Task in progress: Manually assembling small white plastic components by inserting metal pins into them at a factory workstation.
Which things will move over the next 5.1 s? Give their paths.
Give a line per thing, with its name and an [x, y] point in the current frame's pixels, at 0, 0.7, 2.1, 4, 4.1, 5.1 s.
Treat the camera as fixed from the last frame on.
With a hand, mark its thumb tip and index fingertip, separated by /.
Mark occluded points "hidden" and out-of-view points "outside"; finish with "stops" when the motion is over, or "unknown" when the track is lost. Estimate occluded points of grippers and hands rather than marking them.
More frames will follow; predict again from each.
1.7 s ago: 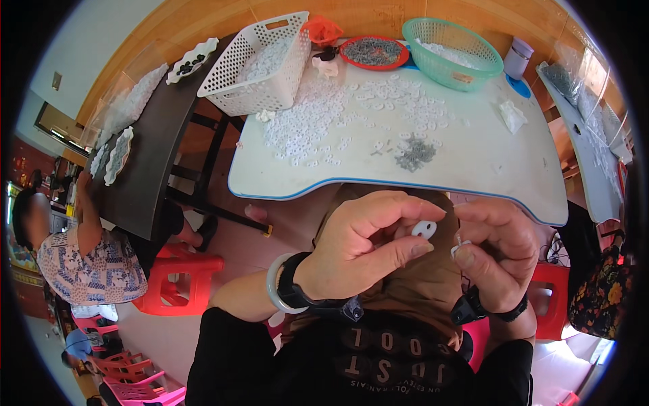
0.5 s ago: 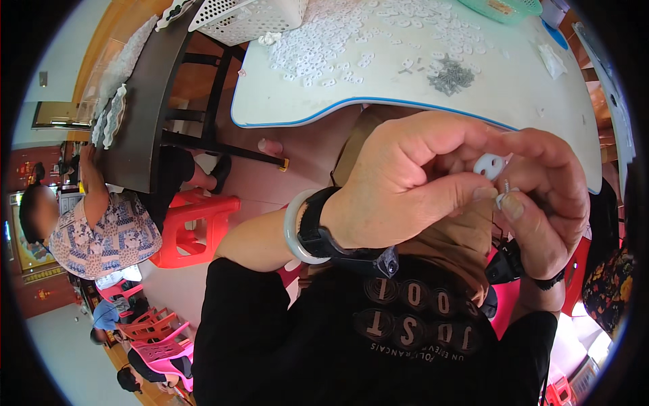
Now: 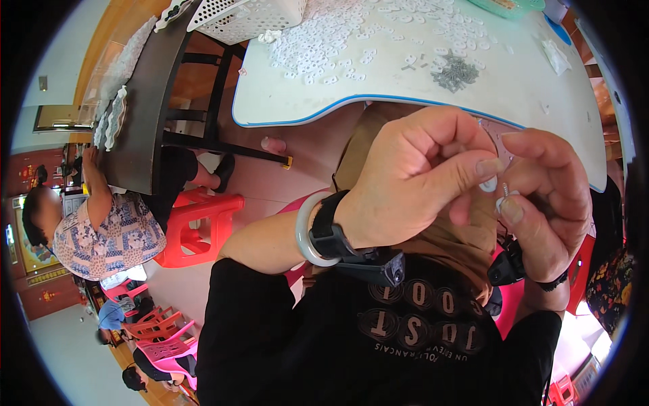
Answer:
white oval plastic housing: [488, 183] [485, 160] [497, 169] stops
small white plastic insert with metal spring: [504, 200] [502, 194] [500, 189] hidden hidden [494, 178]
left hand: [488, 162]/[488, 160] [488, 172]/[506, 140] [482, 173]/[500, 155] [478, 180]/[496, 168] [479, 179]/[496, 166] [488, 154]/[484, 173]
right hand: [507, 204]/[508, 129] [510, 194]/[505, 123] [507, 190]/[504, 117] [496, 187]/[510, 123] [496, 188]/[513, 122] [486, 186]/[492, 136]

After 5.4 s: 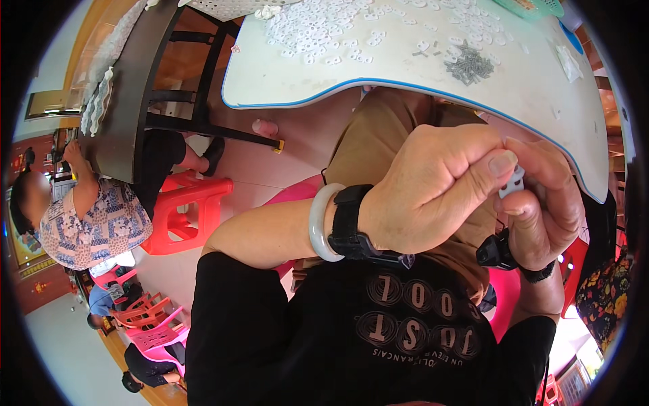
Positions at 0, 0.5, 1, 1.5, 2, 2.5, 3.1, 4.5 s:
white oval plastic housing: [513, 180] [514, 197] [509, 210] [503, 192] hidden hidden hidden hidden
small white plastic insert with metal spring: [510, 190] [513, 203] [509, 214] [503, 195] hidden hidden hidden hidden
small white plastic insert with metal spring: hidden hidden hidden hidden hidden hidden [554, 115] [540, 116]
left hand: [517, 162]/[499, 187] [509, 183]/[485, 206] [505, 206]/[487, 214] [496, 182]/[479, 204] outside outside outside [460, 47]/[457, 40]
right hand: [499, 208]/[508, 145] [490, 231]/[508, 164] [479, 239]/[506, 178] [476, 213]/[500, 160] [503, 116]/[504, 105] [557, 97]/[552, 99] [549, 119]/[552, 106] [539, 120]/[534, 111]

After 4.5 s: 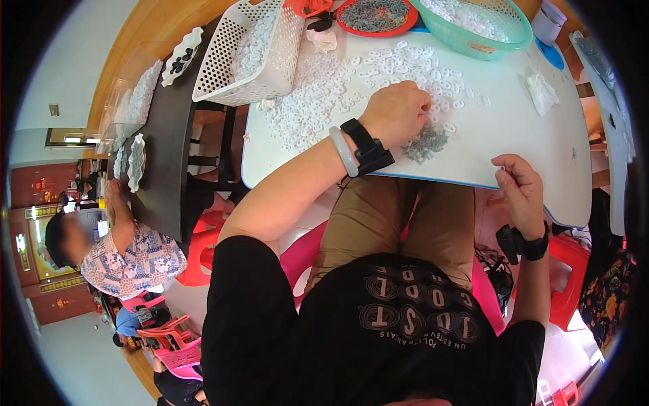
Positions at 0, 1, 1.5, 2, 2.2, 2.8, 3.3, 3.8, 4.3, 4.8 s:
white oval plastic housing: hidden hidden [458, 129] [452, 198] [450, 223] [445, 202] [453, 195] [435, 186] [443, 198] [449, 223]
small white plastic insert with metal spring: [500, 168] [494, 168] hidden hidden hidden [491, 190] [484, 190] [482, 202] [487, 207] [475, 222]
left hand: [424, 118]/[423, 110] [433, 121]/[435, 113] [457, 136]/[462, 126] [450, 217]/[469, 189] [443, 243]/[466, 203] [441, 213]/[440, 198] [443, 206]/[449, 191] [438, 192]/[445, 178] [439, 206]/[451, 180] [441, 231]/[456, 204]
right hand: [499, 173]/[495, 165] [492, 171]/[489, 164] [500, 162]/[493, 155] [501, 161]/[492, 156] [486, 177]/[481, 170] [500, 188]/[492, 180] [494, 189]/[482, 180] [491, 204]/[474, 174] [494, 210]/[481, 189] [477, 224]/[472, 204]

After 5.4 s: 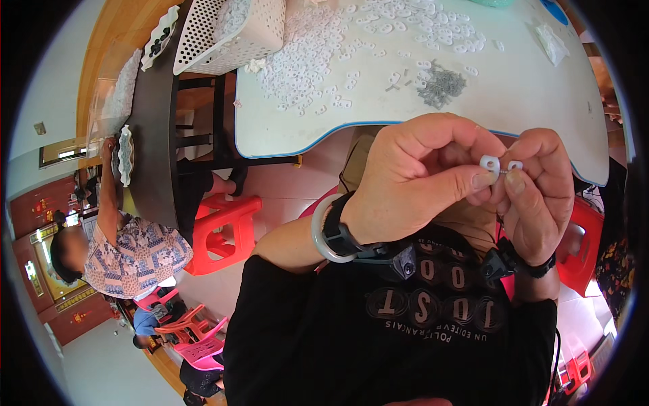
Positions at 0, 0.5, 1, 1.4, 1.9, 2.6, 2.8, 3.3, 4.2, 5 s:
white oval plastic housing: [490, 166] [486, 160] [483, 158] [484, 156] [479, 155] [480, 160] [482, 166] [485, 172] [479, 162] [480, 167]
small white plastic insert with metal spring: [515, 166] [509, 158] [506, 154] [507, 153] [500, 149] [501, 156] [507, 166] [514, 174] [493, 168] [489, 178]
left hand: [481, 177]/[495, 145] [475, 174]/[487, 143] [473, 170]/[484, 142] [472, 168]/[484, 141] [464, 167]/[475, 141] [467, 169]/[477, 145] [476, 178]/[487, 151] [478, 184]/[491, 158] [464, 175]/[480, 146] [469, 174]/[478, 152]
right hand: [515, 171]/[512, 144] [509, 159]/[507, 137] [506, 156]/[505, 136] [507, 157]/[509, 136] [500, 153]/[497, 130] [500, 162]/[494, 134] [507, 171]/[504, 142] [511, 181]/[516, 157] [489, 179]/[491, 134] [475, 203]/[493, 150]

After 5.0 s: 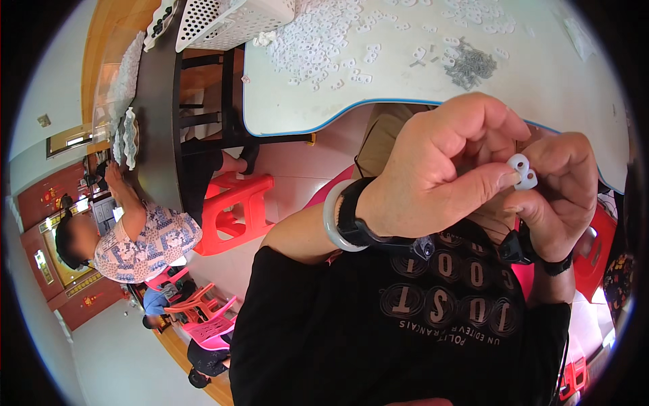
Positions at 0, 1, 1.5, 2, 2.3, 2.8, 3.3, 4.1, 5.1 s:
white oval plastic housing: [518, 165] [524, 166] [522, 177] [520, 176] [520, 180] [514, 200] [509, 202] [510, 201] hidden
small white plastic insert with metal spring: [527, 180] [531, 177] [531, 182] [526, 185] [522, 187] [514, 206] [509, 206] [511, 204] hidden
left hand: [506, 172]/[518, 149] [506, 171]/[518, 155] [503, 176]/[514, 162] [504, 178]/[501, 175] [510, 180]/[496, 181] [507, 190]/[493, 197] [503, 196]/[483, 203] [499, 198]/[486, 206] outside
right hand: [510, 205]/[533, 148] [522, 206]/[539, 167] [521, 207]/[543, 144] [503, 210]/[521, 155] [496, 215]/[515, 155] [485, 231]/[508, 168] [480, 229]/[502, 180] [482, 229]/[504, 184] [465, 160]/[469, 144]

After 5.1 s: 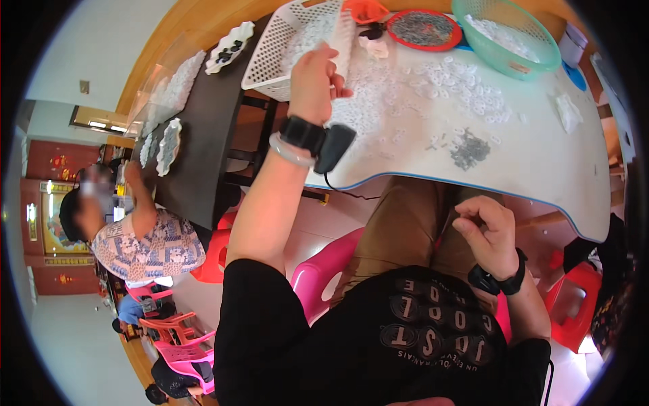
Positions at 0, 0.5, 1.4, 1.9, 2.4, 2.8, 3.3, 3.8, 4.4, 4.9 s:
small white plastic insert: hidden hidden [504, 116] [505, 112] [509, 123] [497, 139] [482, 163] [465, 163] [477, 158] [478, 159]
left hand: [323, 46]/[339, 58] [456, 167]/[453, 141] [480, 169]/[486, 148] [477, 174]/[482, 152] [480, 163]/[470, 134] [462, 161]/[452, 137] [450, 162]/[455, 152] [453, 163]/[459, 155] stops
right hand: [458, 223]/[462, 210] [504, 182]/[506, 179] [498, 129]/[503, 109] [499, 123]/[503, 110] [501, 128]/[502, 123] [495, 141]/[497, 138] [482, 166]/[487, 160] [469, 168]/[472, 164] [480, 158]/[480, 157] [477, 163]/[480, 159]

